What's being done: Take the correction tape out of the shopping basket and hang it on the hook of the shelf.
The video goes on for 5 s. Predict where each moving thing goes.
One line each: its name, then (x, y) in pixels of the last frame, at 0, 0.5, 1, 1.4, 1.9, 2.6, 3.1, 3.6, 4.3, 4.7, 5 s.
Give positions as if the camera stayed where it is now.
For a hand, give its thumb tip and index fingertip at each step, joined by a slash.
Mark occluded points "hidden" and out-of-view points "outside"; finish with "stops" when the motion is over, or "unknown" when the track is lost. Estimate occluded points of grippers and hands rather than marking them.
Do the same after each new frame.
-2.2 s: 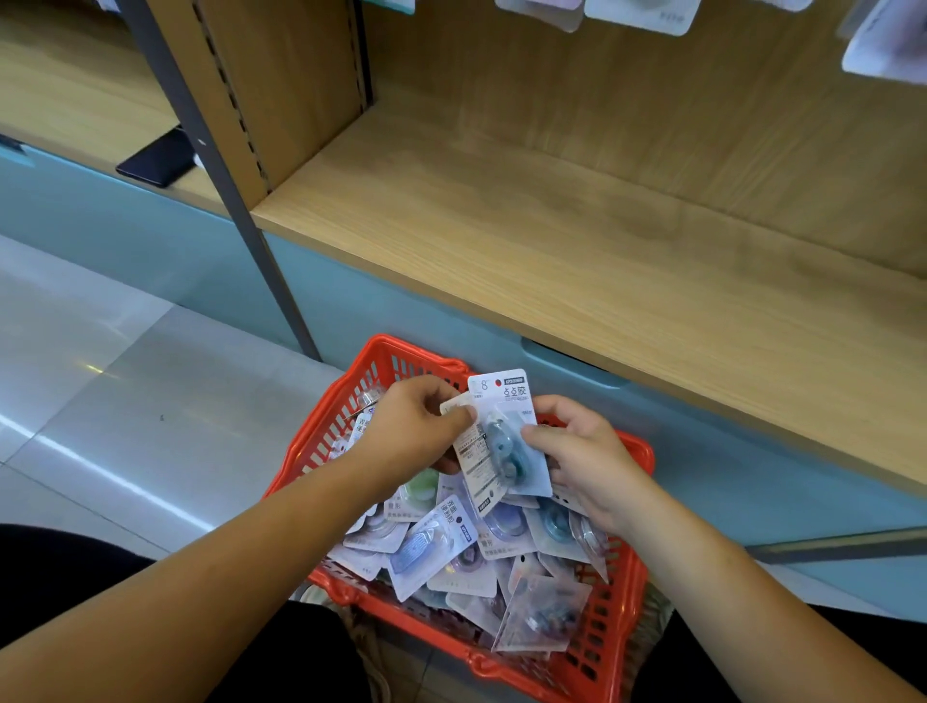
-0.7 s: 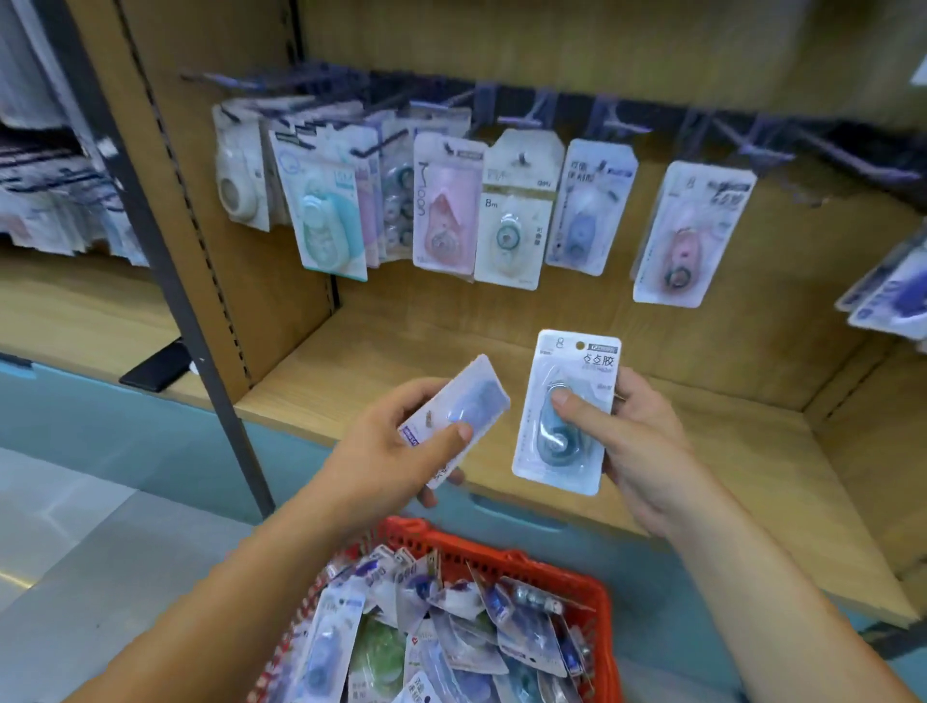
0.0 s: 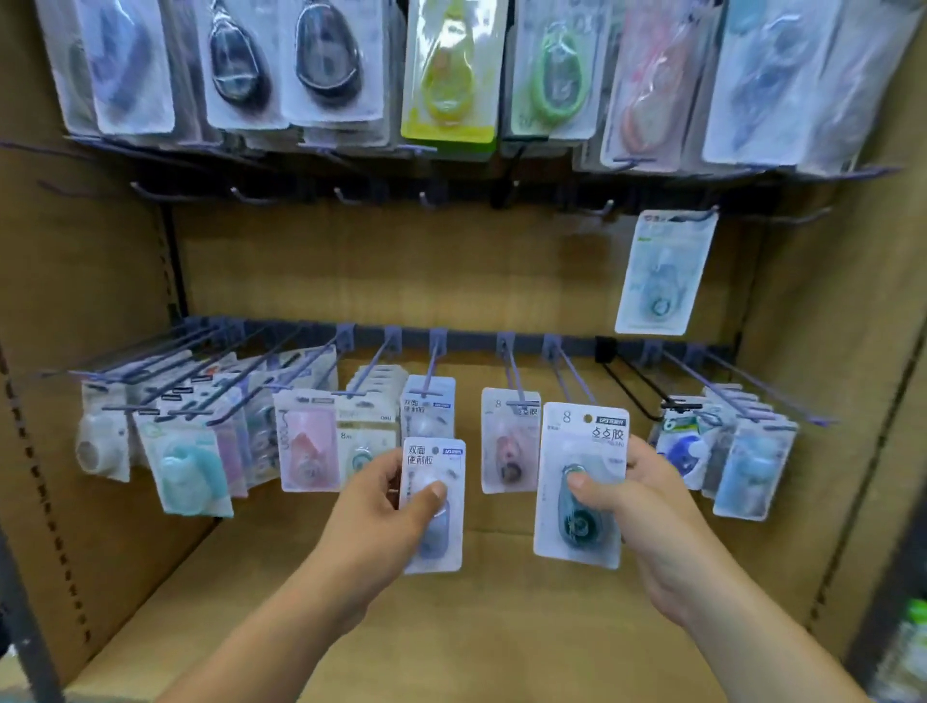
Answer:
teal correction tape pack: (581, 486) (592, 508) (597, 491) (525, 485) (514, 466) (522, 439) stops
small light blue tape pack: (433, 504) (465, 493) (502, 491) (436, 500) (430, 484) (425, 458) (425, 450) (429, 429) stops
left hand: (439, 484)/(445, 464) (473, 472)/(475, 459) (506, 465)/(499, 430) (437, 472)/(415, 425) (429, 464)/(420, 426) (422, 446)/(404, 416) (419, 435)/(405, 408) (385, 528)/(394, 493) outside outside outside
right hand: (571, 484)/(568, 448) (587, 502)/(602, 449) (606, 485)/(627, 420) (521, 476)/(558, 401) (507, 460)/(545, 393) (460, 472)/(464, 464) (441, 436)/(442, 456) (401, 597)/(419, 609) outside outside outside

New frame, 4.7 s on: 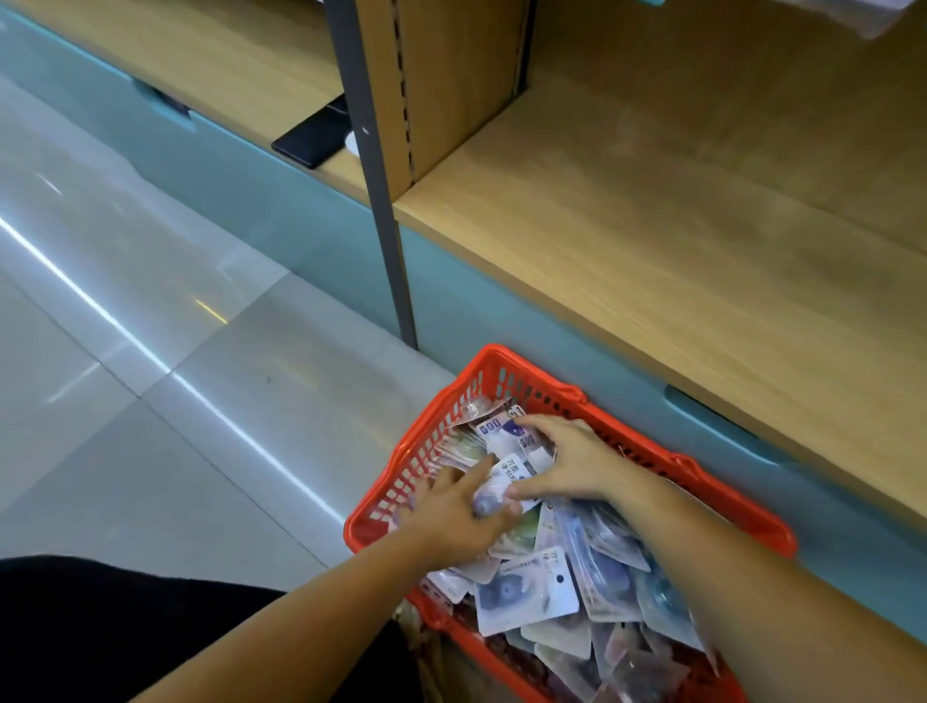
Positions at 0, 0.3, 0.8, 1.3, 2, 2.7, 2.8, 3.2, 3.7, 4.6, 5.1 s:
small light blue tape pack: (497, 488) (490, 502) (491, 530) (472, 532) (524, 421) outside outside outside outside outside outside
small light blue tape pack: hidden hidden hidden hidden (531, 515) outside outside outside outside outside hidden
green-label 6m tape pack: hidden hidden hidden (552, 497) (636, 421) outside outside outside outside hidden hidden
green-label 6m tape pack: hidden (545, 477) (545, 496) (515, 492) (577, 409) hidden hidden hidden hidden hidden hidden
left hand: (515, 504)/(488, 453) (503, 495)/(457, 448) (516, 530)/(473, 462) (505, 529)/(464, 486) (535, 403)/(551, 399) outside outside outside outside outside unknown
right hand: (511, 488)/(513, 419) (530, 519)/(527, 463) (557, 445)/(546, 429) (513, 495)/(564, 433) (585, 449)/(654, 324) outside outside outside outside unknown

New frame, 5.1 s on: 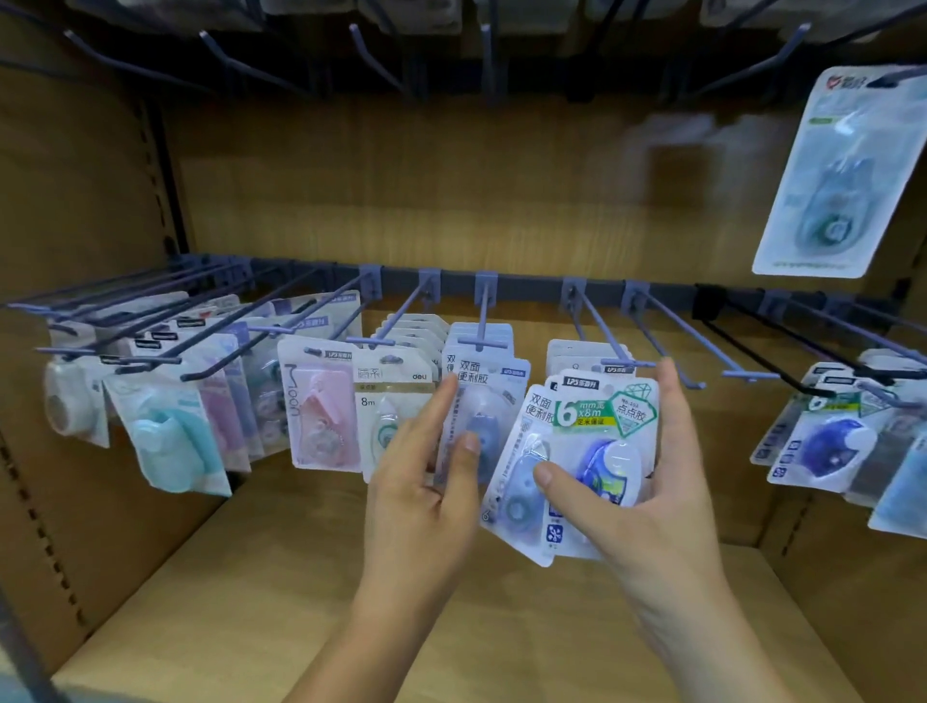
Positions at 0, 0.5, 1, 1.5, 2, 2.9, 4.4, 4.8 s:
small light blue tape pack: (521, 475) (522, 488) (498, 456) (473, 422) (470, 409) stops
small light blue tape pack: (481, 420) (480, 402) (468, 381) hidden hidden hidden hidden hidden
green-label 6m tape pack: (600, 464) (602, 478) (580, 469) (575, 471) (566, 466) (867, 517) outside outside
green-label 6m tape pack: hidden hidden hidden hidden hidden (926, 486) (857, 423) (857, 423)
left hand: (468, 432)/(448, 373) (464, 437)/(467, 375) (507, 481)/(486, 427) (468, 445)/(452, 386) (574, 519)/(545, 445) (774, 558)/(732, 433) outside/(911, 433) outside/(898, 441)
right hand: (542, 484)/(652, 360) (544, 493)/(652, 372) (540, 459)/(576, 395) (556, 453)/(580, 395) (548, 451)/(570, 392) outside outside outside

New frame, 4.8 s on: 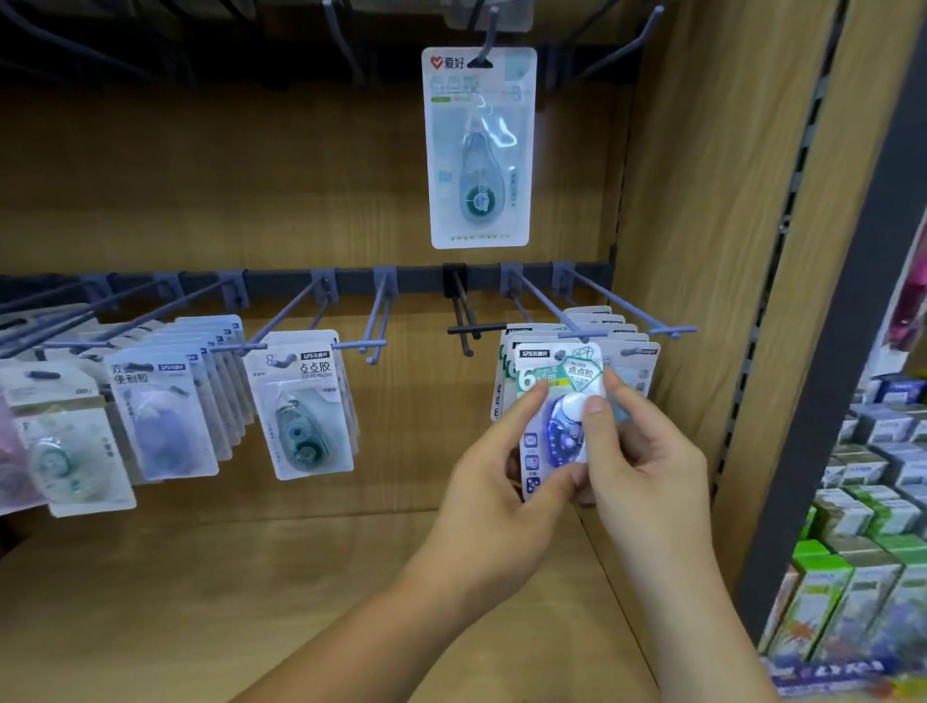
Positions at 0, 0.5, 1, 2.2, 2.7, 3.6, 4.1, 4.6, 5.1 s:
green-label 6m tape pack: (559, 419) (536, 396) (515, 414) stops
left hand: (573, 472)/(545, 388) (535, 457)/(513, 385) outside outside outside outside outside outside outside
right hand: (591, 404)/(603, 369) (557, 442)/(564, 429) outside outside outside outside outside outside outside

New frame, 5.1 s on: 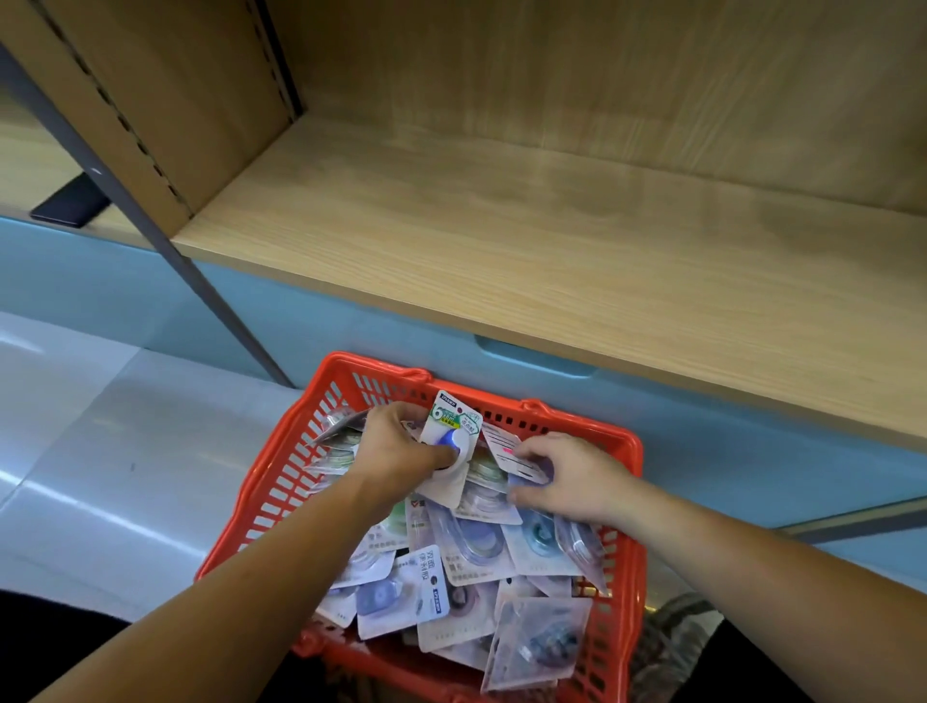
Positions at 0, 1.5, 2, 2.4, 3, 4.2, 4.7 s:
green-label 6m tape pack: (448, 448) (455, 398) (474, 101) (463, 26) outside outside outside
green-label 6m tape pack: hidden (477, 277) outside outside outside outside outside
white 8m correction tape pack: (514, 454) (563, 375) (643, 64) outside outside outside outside
left hand: (457, 456)/(433, 425) (461, 441)/(434, 349) (476, 142)/(509, 54) (471, 66)/outside outside outside outside
right hand: (501, 500)/(508, 456) (551, 241)/(557, 273) outside outside outside outside outside

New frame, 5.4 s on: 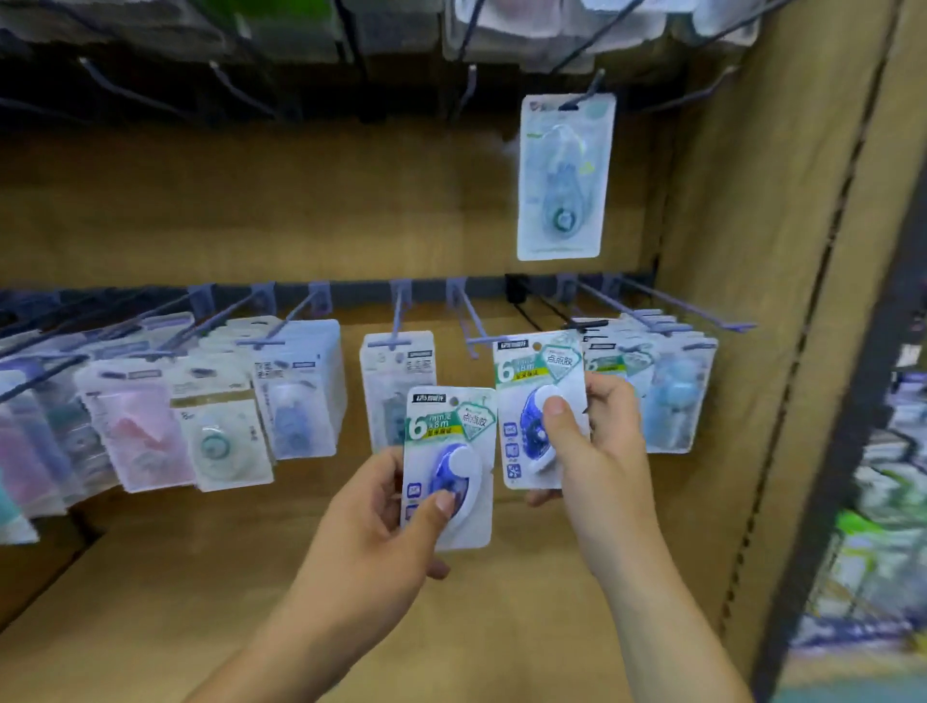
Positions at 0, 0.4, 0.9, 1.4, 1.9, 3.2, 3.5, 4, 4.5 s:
green-label 6m tape pack: (448, 467) (583, 420) (621, 404) (617, 385) (607, 395) hidden hidden hidden hidden
green-label 6m tape pack: (542, 410) (646, 410) (643, 354) hidden hidden hidden hidden hidden hidden
left hand: (444, 497)/(451, 471) (565, 441)/(563, 376) (604, 429)/(600, 404) (607, 404)/(598, 389) (551, 519)/(530, 512) outside outside outside outside
right hand: (547, 396)/(562, 384) (655, 397)/(673, 381) (676, 386)/(656, 417) (641, 412)/(650, 393) (547, 506)/(562, 484) outside outside outside outside

